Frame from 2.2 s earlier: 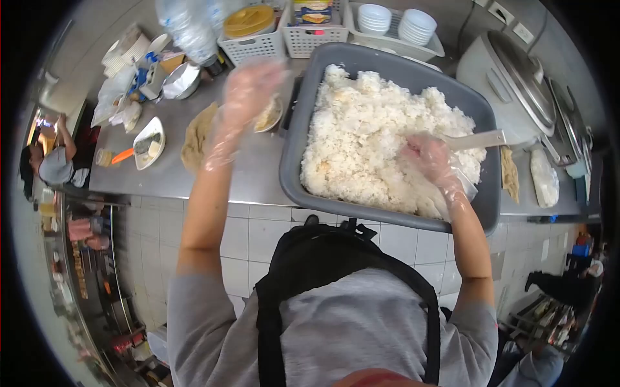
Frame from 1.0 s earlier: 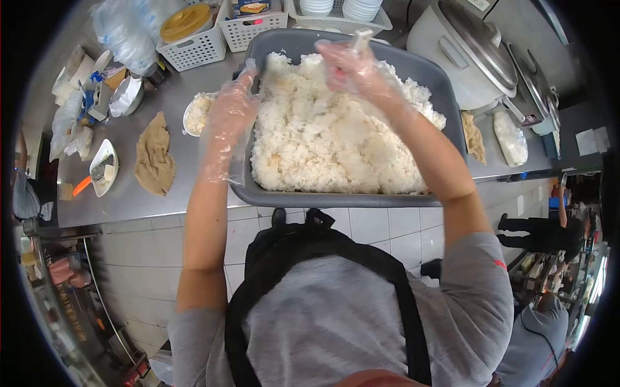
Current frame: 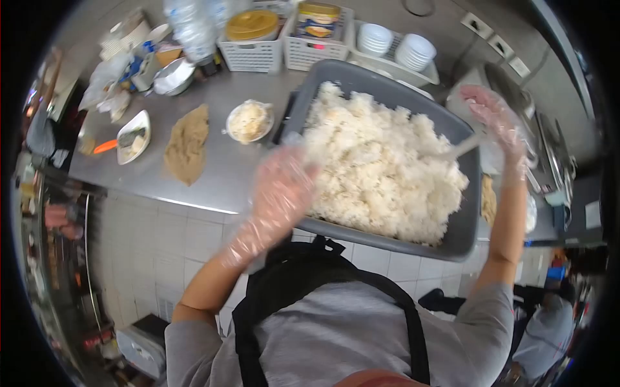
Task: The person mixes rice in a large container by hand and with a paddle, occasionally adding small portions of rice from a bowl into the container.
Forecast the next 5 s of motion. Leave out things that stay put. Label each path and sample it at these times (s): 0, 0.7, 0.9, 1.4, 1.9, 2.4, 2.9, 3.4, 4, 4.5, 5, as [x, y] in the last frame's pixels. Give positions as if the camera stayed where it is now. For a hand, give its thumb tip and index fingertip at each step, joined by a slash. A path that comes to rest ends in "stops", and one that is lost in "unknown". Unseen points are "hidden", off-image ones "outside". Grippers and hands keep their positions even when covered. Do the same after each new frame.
white plastic rice paddle: [455, 152] [455, 152] [455, 152] [455, 152] [455, 152] [455, 152] [455, 152] [455, 152] [443, 167] [375, 203] [343, 203]
cooked white rice: [380, 166] [371, 175] [372, 174] [370, 178] [378, 179] [375, 174] [368, 185] [373, 174] [365, 172] [357, 159] [370, 158]
left hand: [307, 186]/[314, 163] [323, 200]/[302, 157] [338, 193]/[296, 132] [387, 123]/[368, 81] [385, 130]/[377, 103] [366, 164]/[364, 115] [414, 172]/[417, 109] [311, 193]/[308, 185] [296, 196]/[302, 179] [304, 191]/[306, 158] [323, 214]/[316, 155]
right hand: [474, 104]/[464, 93] [319, 105]/[320, 102] [324, 117]/[326, 111] [390, 108]/[378, 99] [406, 132]/[418, 103] [388, 159]/[382, 116] [423, 113]/[418, 99] [348, 153]/[350, 122] [459, 169]/[459, 164] [390, 206]/[396, 202] [350, 209]/[346, 202]

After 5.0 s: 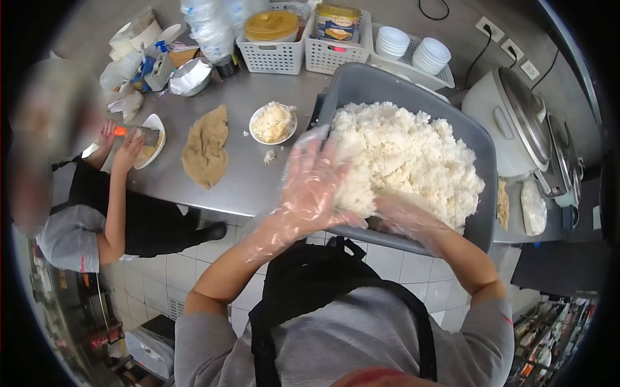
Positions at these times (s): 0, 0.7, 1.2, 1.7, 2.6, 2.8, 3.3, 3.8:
white plastic rice paddle: [374, 208] [409, 198] [463, 186] [424, 185] [466, 157] [412, 162] [460, 165] [423, 151]
cooked white rice: [405, 164] [399, 183] [398, 189] [399, 171] [421, 180] [412, 176] [423, 178] [421, 177]
left hand: [355, 219]/[349, 160] [413, 166]/[416, 139] [400, 148]/[408, 123] [333, 194]/[328, 183] [375, 169]/[348, 116] [388, 155]/[360, 118] [405, 174]/[403, 133] [380, 191]/[381, 123]
right hand: [379, 213]/[373, 206] [433, 187]/[438, 191] [488, 208]/[498, 186] [429, 193]/[434, 194] [479, 152]/[487, 147] [416, 166]/[415, 165] [473, 170]/[484, 166] [456, 142]/[460, 147]

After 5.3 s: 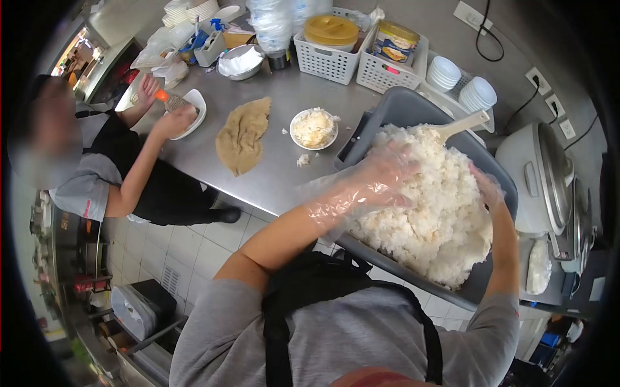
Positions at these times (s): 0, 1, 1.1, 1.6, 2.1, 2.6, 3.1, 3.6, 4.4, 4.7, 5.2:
white plastic rice paddle: [452, 129] [452, 129] [452, 129] [452, 129] [452, 129] [452, 129] [452, 129] [452, 129] [452, 129] [451, 128] [455, 188]
cooked white rice: [426, 205] [424, 206] [427, 205] [424, 210] [434, 218] [433, 219] [429, 216] [449, 229] [427, 213] [427, 213] [434, 230]
left hand: [407, 206]/[418, 162] [395, 218]/[423, 186] [395, 217]/[424, 183] [398, 217]/[437, 189] [478, 222]/[477, 167] [484, 208]/[493, 165] [452, 229]/[474, 179] [497, 232]/[534, 188] [430, 187]/[429, 179] [387, 185]/[389, 180] [374, 153]/[372, 128]
right hand: [469, 164]/[462, 168] [411, 234]/[418, 204] [456, 242]/[454, 213] [494, 197]/[477, 199] [495, 199]/[487, 184] [511, 215]/[509, 193] [494, 229]/[480, 218] [545, 212]/[522, 186] [494, 186]/[500, 182] [468, 127]/[465, 125] [479, 189]/[469, 172]

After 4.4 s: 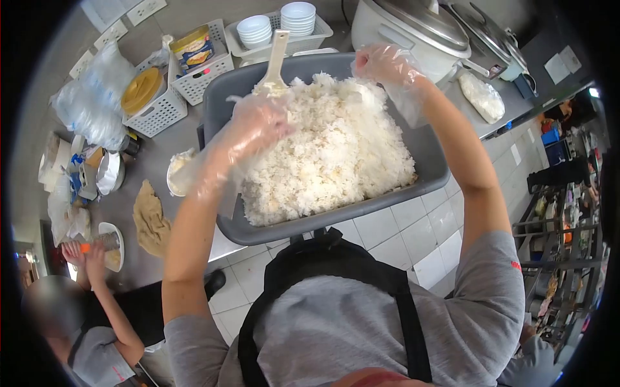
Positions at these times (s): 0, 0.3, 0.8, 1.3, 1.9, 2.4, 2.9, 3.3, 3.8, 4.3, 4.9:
white plastic rice paddle: [275, 68] [274, 69] [300, 114] [372, 98] [399, 126] [401, 131] [398, 122] [407, 137] [403, 155] [394, 151] [397, 81]
cooked white rice: [327, 150] [327, 150] [330, 160] [347, 153] [355, 157] [357, 156] [331, 157] [317, 152] [318, 149] [319, 139] [342, 142]
left hand: [286, 133]/[281, 127] [252, 167]/[250, 161] [224, 153]/[205, 137] [224, 161]/[195, 145] [223, 162]/[194, 147] [219, 163]/[192, 147] [217, 168]/[189, 150] [226, 175]/[203, 146] [245, 164]/[206, 141] [375, 188]/[392, 157] [335, 95]/[326, 70]
right hand: [349, 74]/[356, 66] [272, 57]/[276, 56] [296, 99]/[284, 94] [408, 56]/[396, 72] [448, 86]/[419, 109] [454, 76]/[425, 101] [407, 86]/[400, 69] [432, 116]/[436, 114] [413, 155]/[418, 159] [400, 155]/[392, 154] [421, 61]/[429, 53]

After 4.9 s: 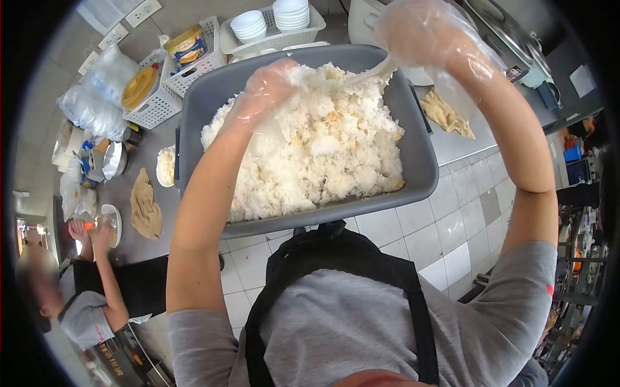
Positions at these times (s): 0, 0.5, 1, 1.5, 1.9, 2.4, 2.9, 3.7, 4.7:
white plastic rice paddle: [373, 74] [367, 55] [359, 133] [337, 111] [232, 77] [326, 87] [284, 79] hidden [342, 59]
cooked white rice: [305, 143] [305, 146] [288, 149] [280, 152] [195, 182] [259, 153] [328, 144] [286, 135] [274, 155]
left hand: [303, 92]/[297, 66] [277, 102]/[284, 87] [210, 141]/[212, 124] [190, 152]/[172, 140] [195, 146]/[176, 141] [197, 151]/[172, 137] [195, 148]/[172, 132] [220, 195]/[203, 170] [253, 169]/[187, 144]
right hand: [391, 49]/[403, 38] outside [341, 100]/[346, 100] [304, 85]/[308, 86] outside/[221, 19] [285, 69]/[279, 75] [269, 56]/[273, 61] [238, 29]/[237, 33] [205, 132]/[226, 126]

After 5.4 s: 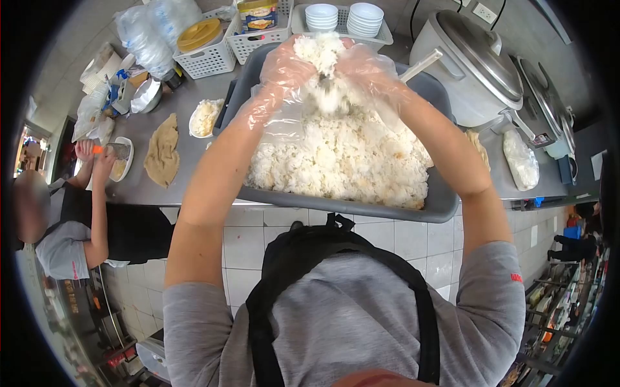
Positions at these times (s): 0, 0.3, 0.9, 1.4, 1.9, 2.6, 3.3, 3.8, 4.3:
white plastic rice paddle: [409, 74] [409, 74] [407, 99] [311, 139] [354, 105] [378, 149] [322, 175] [384, 130] [389, 101]
cooked white rice: [339, 140] [339, 141] [321, 133] [312, 124] [338, 131] [305, 125] [314, 121] [334, 126] [331, 124]
left hand: [318, 62]/[312, 46] [307, 80]/[301, 60] [255, 147]/[254, 127] [268, 160]/[263, 93] [317, 110]/[329, 78] [258, 128]/[271, 97] [260, 180]/[259, 113] [311, 104]/[325, 80] [305, 61]/[316, 45]
right hand: [333, 66]/[332, 50] [348, 72]/[347, 69] [440, 94]/[433, 95] [311, 138]/[317, 150] [359, 113]/[359, 107] [396, 137]/[401, 131] [314, 172]/[317, 175] [403, 123]/[423, 128] [420, 112]/[417, 97]

